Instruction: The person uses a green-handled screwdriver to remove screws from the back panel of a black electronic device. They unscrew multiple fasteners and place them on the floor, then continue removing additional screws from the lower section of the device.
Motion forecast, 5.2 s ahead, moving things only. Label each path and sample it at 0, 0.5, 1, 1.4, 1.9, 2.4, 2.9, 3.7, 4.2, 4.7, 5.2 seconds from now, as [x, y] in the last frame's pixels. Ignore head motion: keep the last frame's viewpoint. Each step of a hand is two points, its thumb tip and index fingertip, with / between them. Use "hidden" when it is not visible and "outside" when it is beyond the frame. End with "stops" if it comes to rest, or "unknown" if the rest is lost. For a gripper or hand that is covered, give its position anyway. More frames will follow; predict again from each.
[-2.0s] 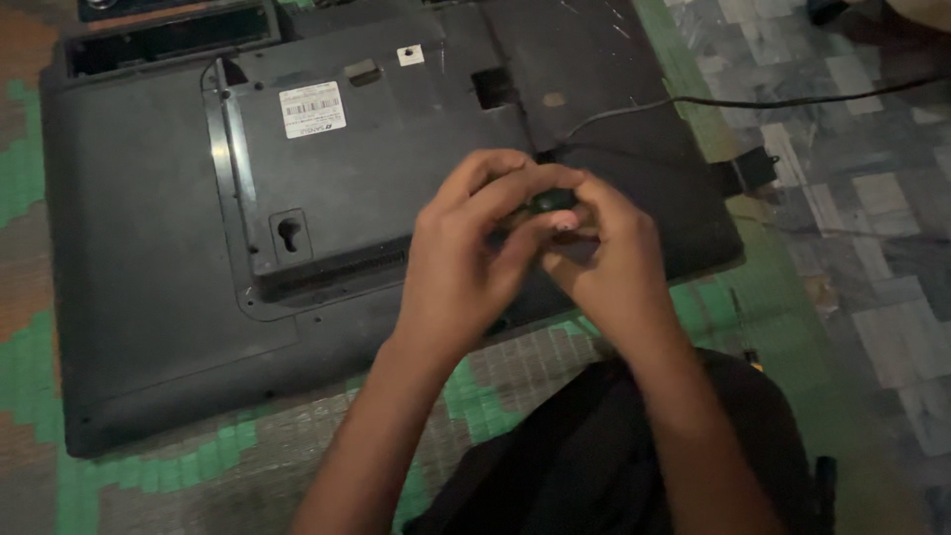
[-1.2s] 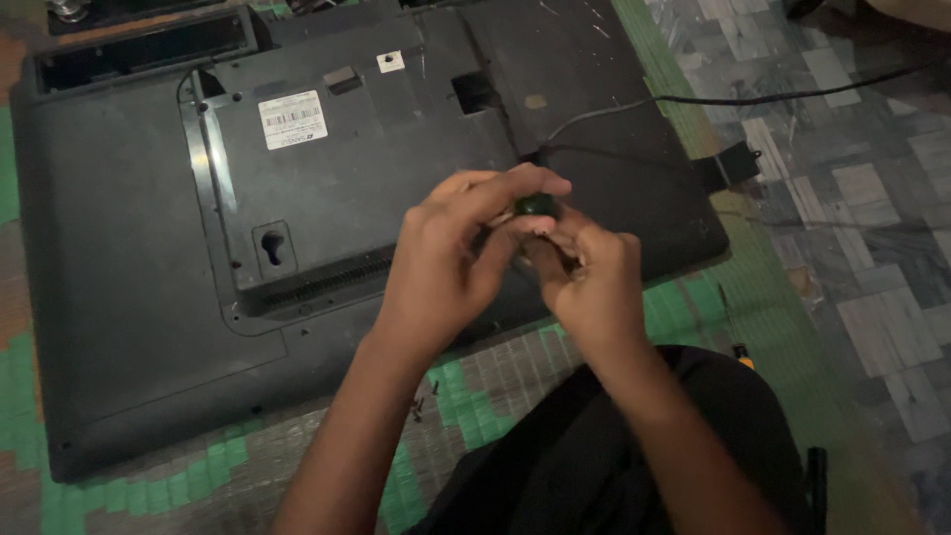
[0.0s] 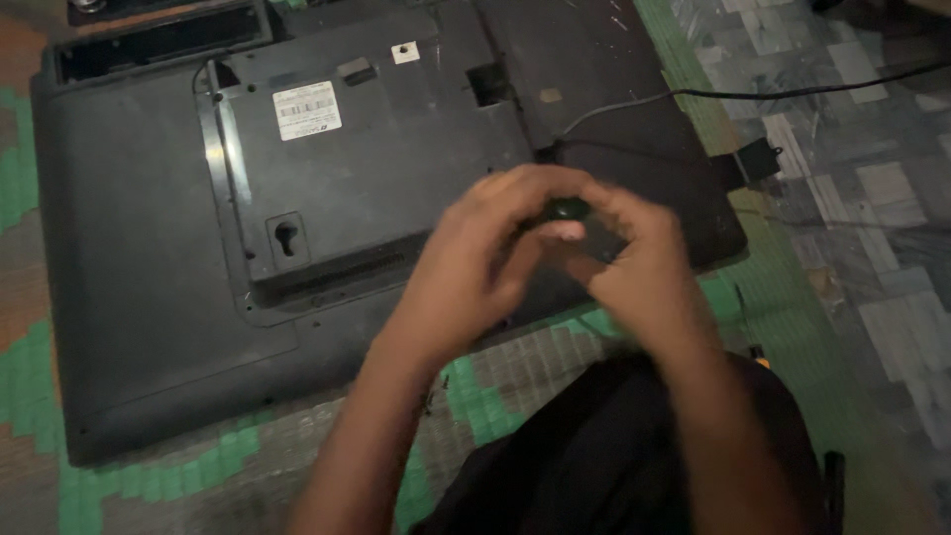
green-handled screwdriver: [565, 213] [576, 225] [582, 235] [581, 237] [576, 245] [574, 241] [606, 211] [597, 223] [591, 230] [580, 238] [582, 233]
left hand: [564, 231]/[588, 187] [630, 223]/[619, 216] [568, 141]/[571, 223] [576, 140]/[552, 229] [585, 141]/[548, 224] [601, 133]/[543, 214] [684, 165]/[646, 199] [603, 139]/[579, 213] [596, 152]/[558, 226] [576, 146]/[527, 212] [581, 139]/[545, 207]
right hand: [551, 248]/[557, 189] [567, 233]/[559, 201] [561, 226]/[560, 225] [559, 228]/[571, 241] [553, 230]/[569, 256] [548, 229]/[559, 262] [585, 207]/[596, 191] [553, 236]/[543, 236] [542, 236]/[548, 226] [525, 230]/[540, 216] [538, 229]/[543, 222]

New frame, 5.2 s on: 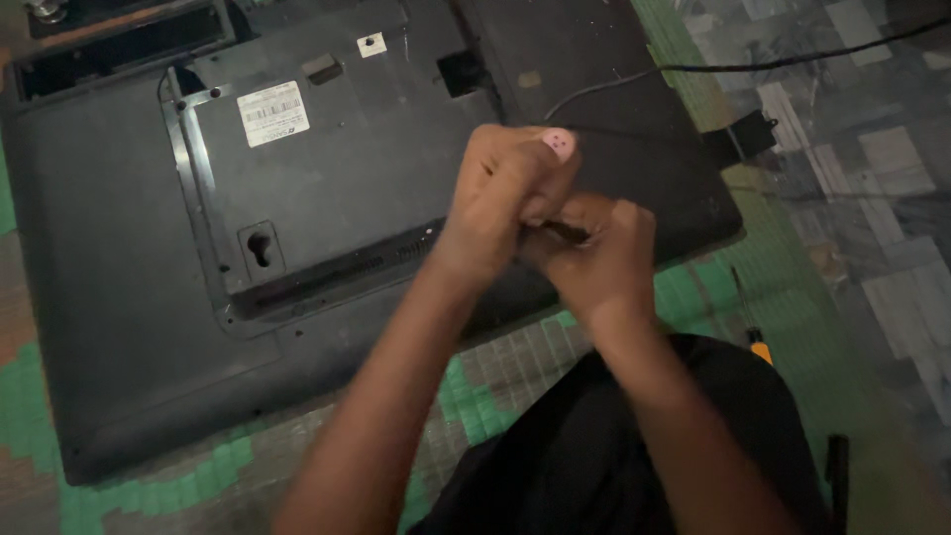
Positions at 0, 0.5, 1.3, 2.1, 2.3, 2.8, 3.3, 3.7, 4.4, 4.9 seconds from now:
green-handled screwdriver: [565, 232] [568, 232] [574, 233] [558, 239] [586, 227] [565, 230] [575, 250] [593, 237] [580, 232] [572, 229]
left hand: [553, 134]/[520, 209] [586, 100]/[582, 194] [560, 133]/[569, 215] [558, 143]/[537, 230] [564, 139]/[542, 223] [506, 137]/[506, 233] [539, 144]/[508, 227] [619, 125]/[592, 195] [592, 125]/[544, 212] [573, 157]/[509, 200]
right hand: [522, 227]/[528, 219] [544, 212]/[552, 225] [528, 206]/[542, 233] [518, 212]/[540, 214] [547, 236]/[551, 221] [533, 227]/[534, 220] [531, 224]/[554, 245] [552, 220]/[573, 239] [537, 227]/[555, 215] [517, 224]/[542, 215]

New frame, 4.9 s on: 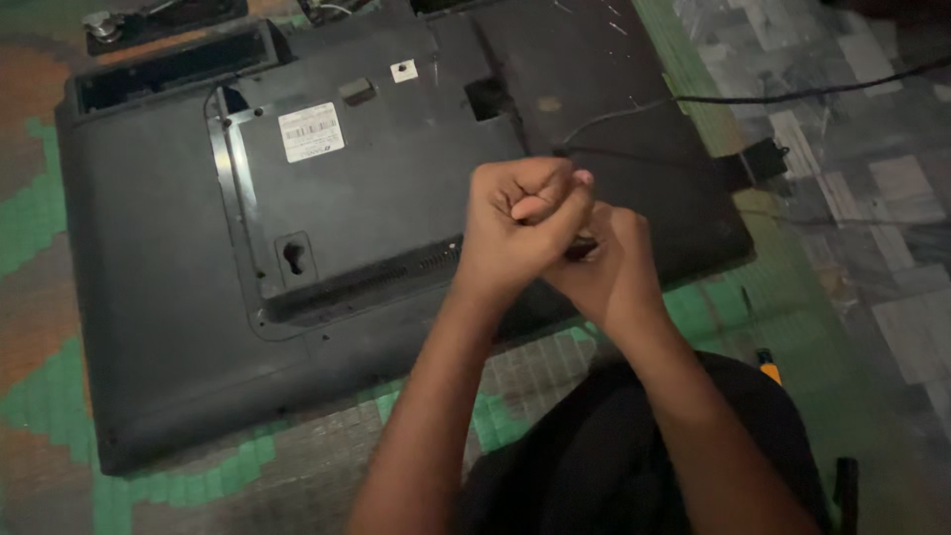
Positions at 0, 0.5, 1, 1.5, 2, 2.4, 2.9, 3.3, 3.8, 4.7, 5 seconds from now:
green-handled screwdriver: [580, 248] [578, 247] [571, 236] [542, 212] [557, 223] [551, 205] hidden hidden hidden hidden hidden
left hand: [582, 182]/[522, 220] [594, 205]/[522, 211] [648, 195]/[570, 197] [561, 157]/[543, 211] [619, 200]/[560, 219] [588, 176]/[571, 156] [587, 148]/[552, 240] [576, 166]/[540, 232] [611, 175]/[552, 238] [615, 202]/[575, 251] [634, 180]/[592, 214]
right hand: [527, 242]/[551, 234] [532, 243]/[555, 240] [547, 227]/[534, 216] [541, 224]/[553, 216] [528, 226]/[550, 219] [548, 242]/[559, 232] [551, 244]/[563, 239] [537, 248]/[541, 228] [548, 247]/[564, 250] [549, 242]/[557, 249] [572, 241]/[571, 209]

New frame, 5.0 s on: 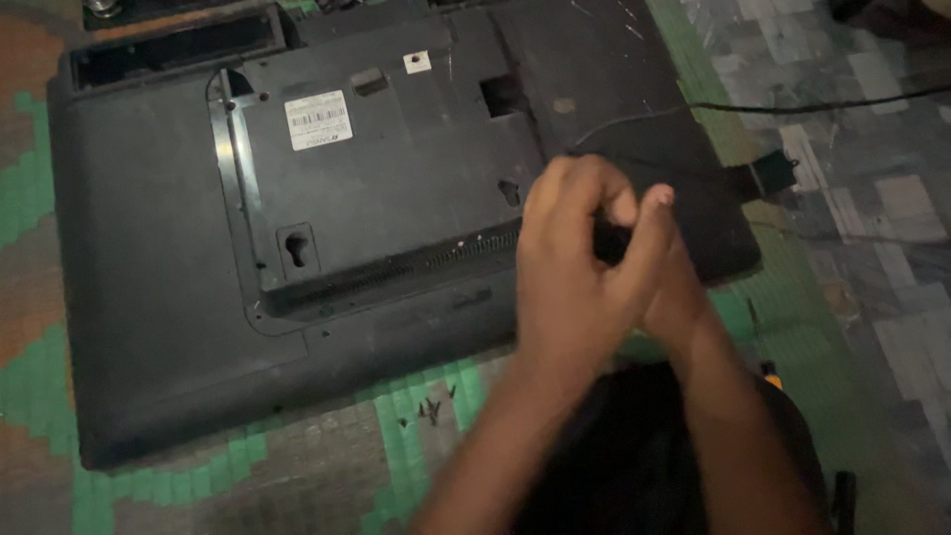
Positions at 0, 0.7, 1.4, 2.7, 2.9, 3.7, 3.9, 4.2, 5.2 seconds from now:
green-handled screwdriver: hidden hidden [561, 167] [543, 226] [551, 221] [513, 226] [491, 225] [448, 240] [405, 251]
left hand: [665, 190]/[620, 222] [622, 196]/[572, 236] [551, 191]/[552, 162] [397, 407]/[385, 417] [401, 399]/[392, 402] [309, 343]/[310, 317] [313, 344]/[313, 326] [309, 339]/[309, 321] [298, 346]/[313, 330]
right hand: [589, 248]/[588, 215] [543, 235]/[568, 231] [552, 213]/[570, 190] [513, 241]/[534, 236] [527, 238]/[546, 229] [481, 241]/[506, 244] [455, 239]/[485, 256] [414, 256]/[454, 272] [374, 268]/[402, 273]

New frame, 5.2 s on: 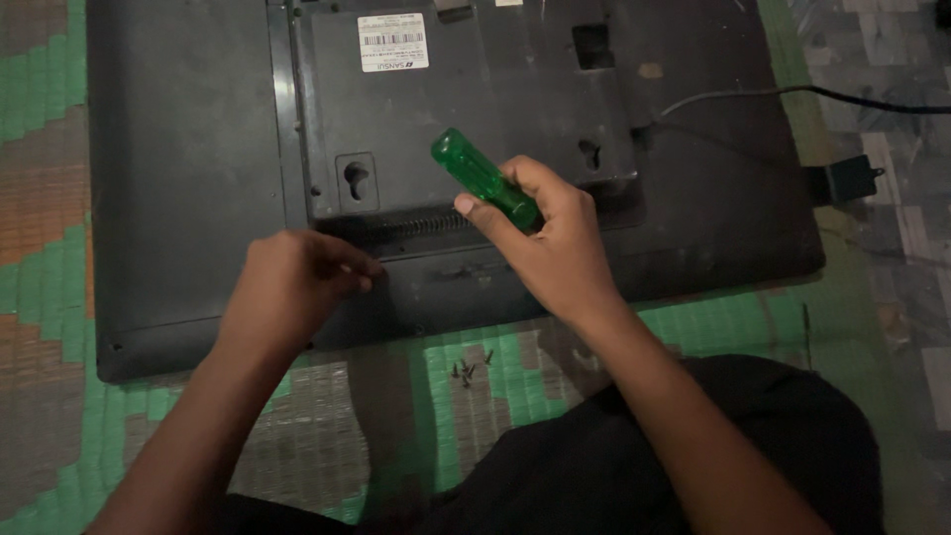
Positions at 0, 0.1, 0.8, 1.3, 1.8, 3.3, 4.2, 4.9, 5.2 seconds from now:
green-handled screwdriver: [496, 190] [498, 190] [393, 151] [442, 151] [391, 209] [399, 202] [492, 135] stops
left hand: [357, 281]/[372, 267] [357, 283]/[372, 265] [364, 279]/[371, 270] [374, 285]/[370, 268] [341, 271]/[344, 254] [379, 291]/[368, 275] [352, 289]/[357, 275] [346, 280]/[354, 272] [346, 266]/[354, 264]
right hand: [463, 204]/[487, 215] [464, 204]/[489, 215] [390, 194]/[374, 187] [423, 185]/[417, 172] [374, 249]/[388, 216] [374, 240]/[384, 201] [462, 157]/[474, 135] [457, 158]/[466, 134] [457, 157]/[466, 129]

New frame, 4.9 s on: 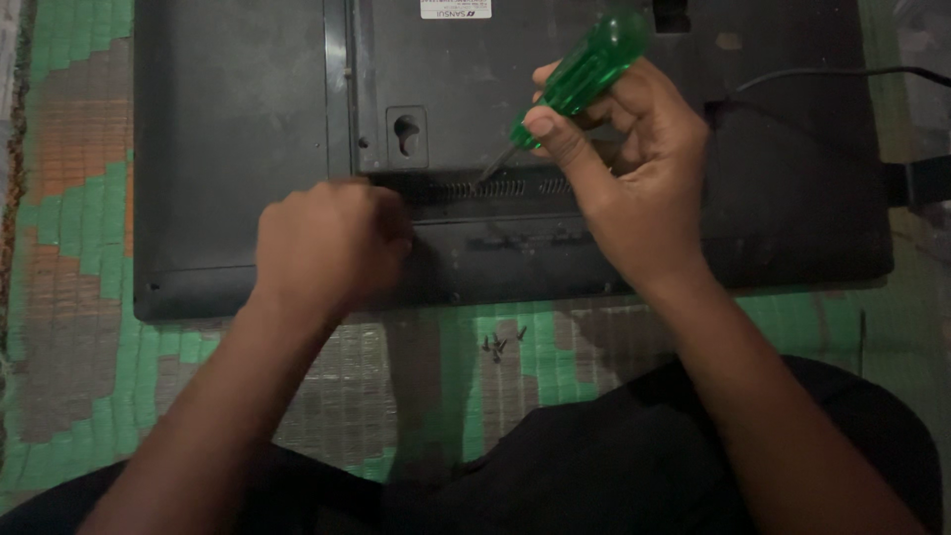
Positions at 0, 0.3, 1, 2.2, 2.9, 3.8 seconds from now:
green-handled screwdriver: [569, 95] [570, 94] [543, 105] [434, 157] [436, 155] [418, 175]
left hand: [393, 241]/[400, 234] [394, 227]/[401, 225] [370, 241]/[386, 225] [402, 244]/[394, 229] [397, 235]/[392, 231] [403, 241]/[388, 230]
right hand: [535, 117]/[546, 92] [534, 116]/[547, 87] [504, 133]/[517, 107] [404, 195]/[414, 153] [406, 193]/[416, 153] [396, 218]/[409, 185]

